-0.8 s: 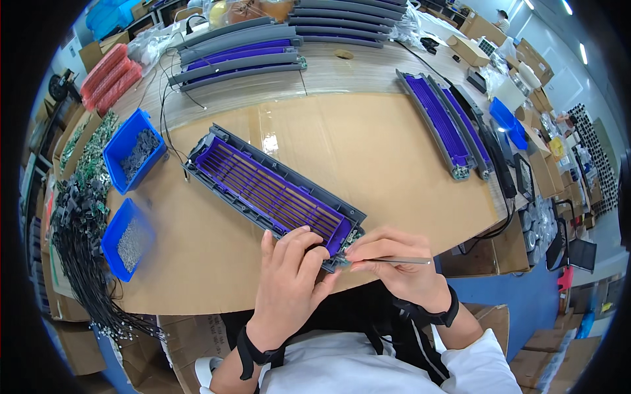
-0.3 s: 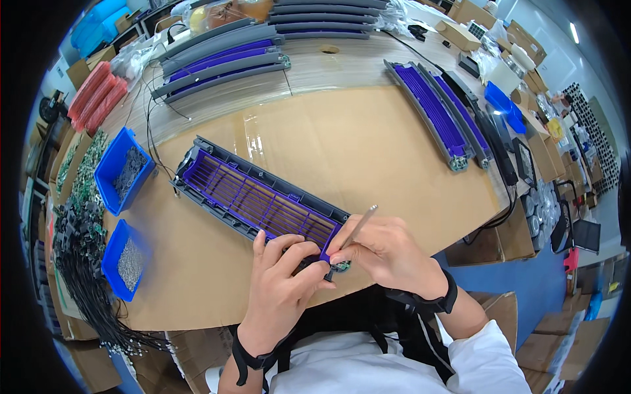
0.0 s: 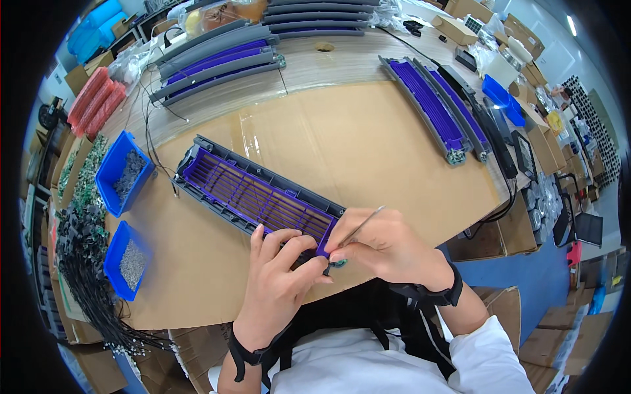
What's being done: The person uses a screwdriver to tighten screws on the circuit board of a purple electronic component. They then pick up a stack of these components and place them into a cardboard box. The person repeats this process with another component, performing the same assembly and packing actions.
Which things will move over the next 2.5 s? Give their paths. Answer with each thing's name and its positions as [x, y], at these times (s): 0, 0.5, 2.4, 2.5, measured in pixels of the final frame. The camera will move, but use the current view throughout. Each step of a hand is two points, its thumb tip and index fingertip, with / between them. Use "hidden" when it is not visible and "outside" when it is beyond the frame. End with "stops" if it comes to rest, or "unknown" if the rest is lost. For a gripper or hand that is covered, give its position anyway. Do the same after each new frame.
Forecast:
purple and gray grille component: [259, 201] [264, 200] [455, 96] [447, 94]
slim metal hand tool: [357, 230] [341, 259] [470, 77] [455, 69]
left hand: [330, 279]/[319, 266] [331, 276]/[320, 257] [291, 268]/[290, 262] [292, 269]/[290, 263]
right hand: [338, 250]/[336, 247] [353, 260]/[351, 251] [456, 82]/[465, 86] [439, 75]/[448, 76]

